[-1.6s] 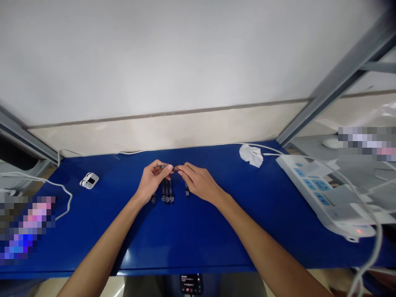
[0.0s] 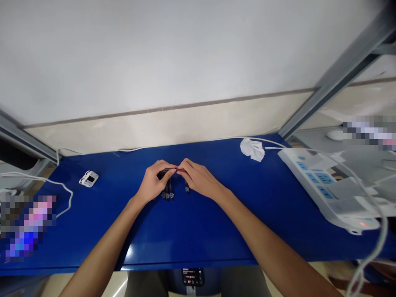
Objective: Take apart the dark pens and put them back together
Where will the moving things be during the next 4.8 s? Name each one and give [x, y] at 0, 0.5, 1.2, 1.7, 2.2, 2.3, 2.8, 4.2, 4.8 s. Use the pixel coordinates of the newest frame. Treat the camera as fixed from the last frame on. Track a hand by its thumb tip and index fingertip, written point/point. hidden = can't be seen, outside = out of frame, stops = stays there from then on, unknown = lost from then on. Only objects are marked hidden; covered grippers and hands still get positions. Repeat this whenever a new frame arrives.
left hand: [175, 170]/[178, 168] [172, 169]/[174, 170] [172, 169]/[174, 165] [169, 167]/[171, 164] [169, 167]/[173, 164] [169, 167]/[172, 164] [170, 168]/[173, 164] [174, 172]/[176, 167] [175, 173]/[176, 170]
right hand: [180, 171]/[180, 172] [180, 171]/[178, 170] [188, 168]/[176, 166] [191, 165]/[180, 162] [190, 165]/[179, 163] [190, 165]/[179, 162] [186, 164]/[184, 164] [181, 171]/[176, 169] [179, 172]/[178, 172]

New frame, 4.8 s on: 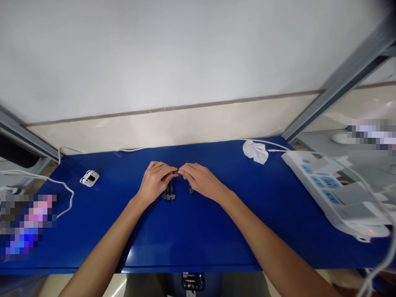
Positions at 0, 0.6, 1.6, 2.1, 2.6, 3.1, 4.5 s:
dark pen with red refill: [178, 172] [178, 169] [180, 164] [180, 163] [181, 163] [190, 158] [226, 143]
left hand: [176, 174]/[178, 171] [177, 174]/[177, 164] [170, 167]/[171, 157] [170, 166]/[169, 158] [169, 166]/[170, 162] [172, 169]/[170, 159] [160, 167]/[159, 161]
right hand: [181, 173]/[179, 173] [183, 170]/[179, 170] [186, 167]/[182, 165] [186, 166]/[182, 164] [186, 165]/[182, 166] [198, 150]/[198, 154] [239, 133]/[224, 141]

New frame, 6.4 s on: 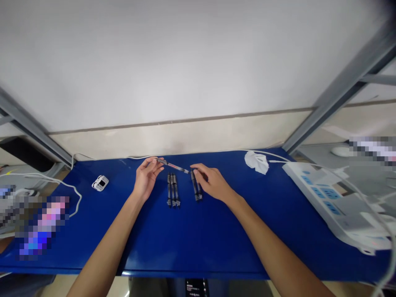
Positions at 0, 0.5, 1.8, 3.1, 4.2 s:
dark pen with red refill: [174, 166] [197, 158] [183, 178] [182, 178] [183, 171]
left hand: [157, 160]/[157, 160] [166, 164]/[168, 161] [179, 179]/[178, 177] [180, 182]/[184, 180] [173, 174]/[176, 170]
right hand: [196, 175]/[190, 168] [201, 165]/[198, 165] [188, 180]/[185, 179] [186, 179]/[182, 179] [201, 171]/[189, 168]

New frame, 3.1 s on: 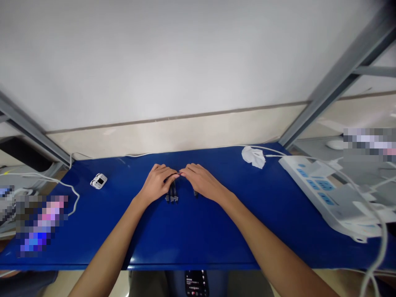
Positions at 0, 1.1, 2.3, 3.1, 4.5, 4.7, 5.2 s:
dark pen with red refill: [179, 172] [180, 166] [180, 172] [178, 168] stops
left hand: [178, 177]/[181, 175] [171, 169]/[174, 165] [177, 175]/[179, 172] [172, 171]/[175, 166] [166, 166]/[170, 164] [167, 167]/[171, 165] [169, 168]/[172, 167]
right hand: [184, 174]/[180, 174] [199, 167]/[187, 163] [186, 174]/[180, 170] [197, 169]/[183, 166] stops

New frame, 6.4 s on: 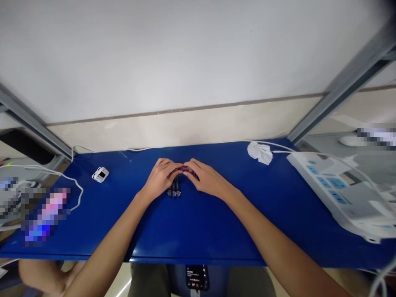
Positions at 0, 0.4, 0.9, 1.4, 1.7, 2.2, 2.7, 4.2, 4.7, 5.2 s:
dark pen with red refill: [184, 168] [184, 169] [184, 166] [186, 165] [187, 164] [188, 165] [187, 165] [226, 161] stops
left hand: [181, 171]/[185, 167] [181, 171]/[184, 167] [179, 169]/[182, 164] [178, 168]/[179, 160] stops
right hand: [187, 172]/[183, 169] [187, 172]/[184, 171] [188, 169]/[185, 169] [189, 167]/[186, 167] [190, 167]/[186, 166] [190, 167]/[186, 166] [190, 167]/[186, 166] [234, 144]/[233, 151] stops

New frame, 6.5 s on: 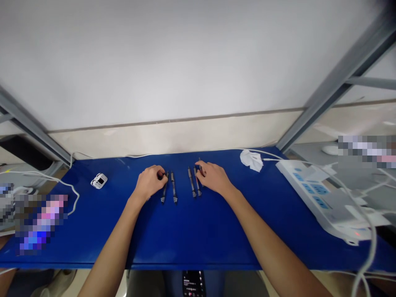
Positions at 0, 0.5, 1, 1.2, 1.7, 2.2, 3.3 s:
dark pen with clear barrel: [162, 177] [153, 173] [181, 171] stops
left hand: [164, 176]/[165, 174] [149, 156]/[151, 153] [169, 163]/[168, 163] [172, 164]/[171, 166] [174, 166]/[175, 165] [174, 166]/[173, 166] [176, 167]/[171, 171]
right hand: [200, 171]/[196, 164] [197, 168]/[195, 165] [195, 167]/[189, 162] [186, 173]/[182, 171] stops

